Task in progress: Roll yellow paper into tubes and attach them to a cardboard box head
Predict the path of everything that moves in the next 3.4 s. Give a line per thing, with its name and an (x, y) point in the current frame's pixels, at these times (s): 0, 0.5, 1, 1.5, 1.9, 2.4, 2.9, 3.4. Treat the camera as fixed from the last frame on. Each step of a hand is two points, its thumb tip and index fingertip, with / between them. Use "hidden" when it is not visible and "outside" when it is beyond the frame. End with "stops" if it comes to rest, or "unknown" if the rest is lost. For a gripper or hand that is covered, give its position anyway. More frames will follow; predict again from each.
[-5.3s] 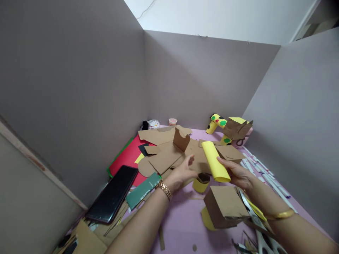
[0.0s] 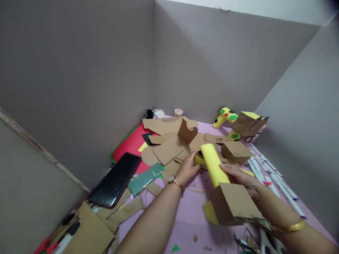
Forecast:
yellow paper sheet rolled into a tube: hidden (225, 160) (228, 158) (232, 157) (301, 180) outside outside (150, 216)
short yellow-covered cardboard tube: (200, 159) (203, 160) (207, 172) (207, 174) (208, 177) stops
left hand: (200, 167)/(202, 151) (203, 168)/(203, 152) (205, 183)/(209, 163) (209, 185)/(205, 160) (202, 168)/(192, 149) outside/(198, 223) outside/(165, 208) (130, 227)/(127, 208)

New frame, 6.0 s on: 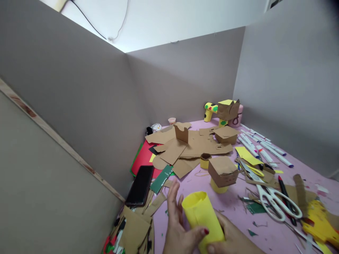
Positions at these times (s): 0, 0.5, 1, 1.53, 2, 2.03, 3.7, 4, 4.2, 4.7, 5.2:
yellow paper sheet rolled into a tube: (203, 220) (204, 224) (196, 223) (199, 222) (196, 224) (196, 223) (200, 224) (202, 223) (201, 236) (201, 226) (197, 216)
left hand: (200, 229)/(181, 189) (210, 229)/(183, 190) (208, 220)/(171, 197) (210, 222)/(182, 188) (199, 215)/(186, 189) (197, 213)/(185, 189) (215, 227)/(209, 221) (216, 226)/(206, 214) (210, 218)/(203, 215) (212, 219)/(207, 213) (200, 200)/(192, 196)
right hand: outside/(189, 211) (192, 229)/(184, 219) (195, 245)/(188, 213) (186, 229)/(181, 215) (199, 234)/(188, 217) (201, 236)/(188, 217) (195, 244)/(186, 217) (195, 239)/(188, 222) (206, 228)/(197, 211) (205, 240)/(195, 210) outside/(187, 220)

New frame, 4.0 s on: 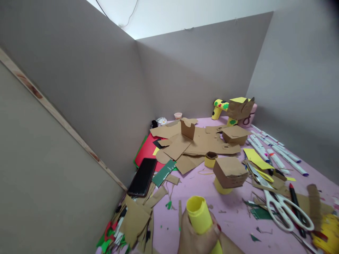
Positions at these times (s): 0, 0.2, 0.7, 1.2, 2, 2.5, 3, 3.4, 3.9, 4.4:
yellow paper sheet rolled into a tube: (202, 222) (201, 234) (202, 225) (198, 214) (191, 208) (192, 210) (204, 225) (207, 226) (200, 183) (203, 143)
left hand: (219, 228)/(207, 214) (212, 218)/(205, 215) (214, 219)/(209, 212) (203, 199)/(194, 194) (201, 198)/(192, 197) (209, 210)/(199, 205) (212, 220)/(210, 211) (217, 226)/(219, 212) (196, 183)/(201, 171) (201, 145)/(207, 141)
right hand: (194, 235)/(187, 217) (206, 227)/(198, 209) (205, 239)/(198, 209) (198, 253)/(187, 216) (204, 218)/(204, 230) (206, 214)/(200, 220) (207, 251)/(199, 212) (216, 231)/(203, 215) (261, 223)/(256, 198) (246, 147)/(238, 152)

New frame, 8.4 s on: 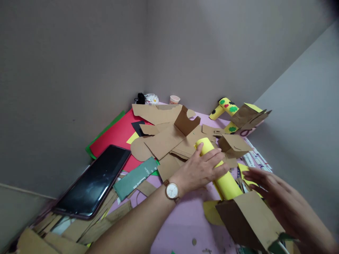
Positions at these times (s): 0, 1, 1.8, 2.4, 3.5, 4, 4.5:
left hand: (218, 171)/(225, 168) (210, 165)/(230, 160) (207, 184)/(195, 141) (204, 180)/(198, 141) (206, 151)/(202, 149) stops
right hand: (268, 179)/(252, 172) (223, 171)/(220, 174) (222, 178)/(214, 175) (222, 179)/(211, 175) (221, 180)/(208, 172) (222, 180)/(207, 170) unknown

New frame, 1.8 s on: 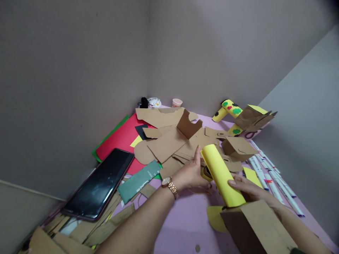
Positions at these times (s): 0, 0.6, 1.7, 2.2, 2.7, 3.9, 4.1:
left hand: (210, 188)/(197, 144) (207, 183)/(200, 144) (208, 154)/(205, 152) (208, 154)/(204, 151) (208, 154)/(204, 151) (209, 153)/(206, 149) (209, 152)/(205, 149)
right hand: (225, 182)/(217, 178) (225, 184)/(214, 178) (224, 184)/(211, 175) (225, 184)/(210, 173) unknown

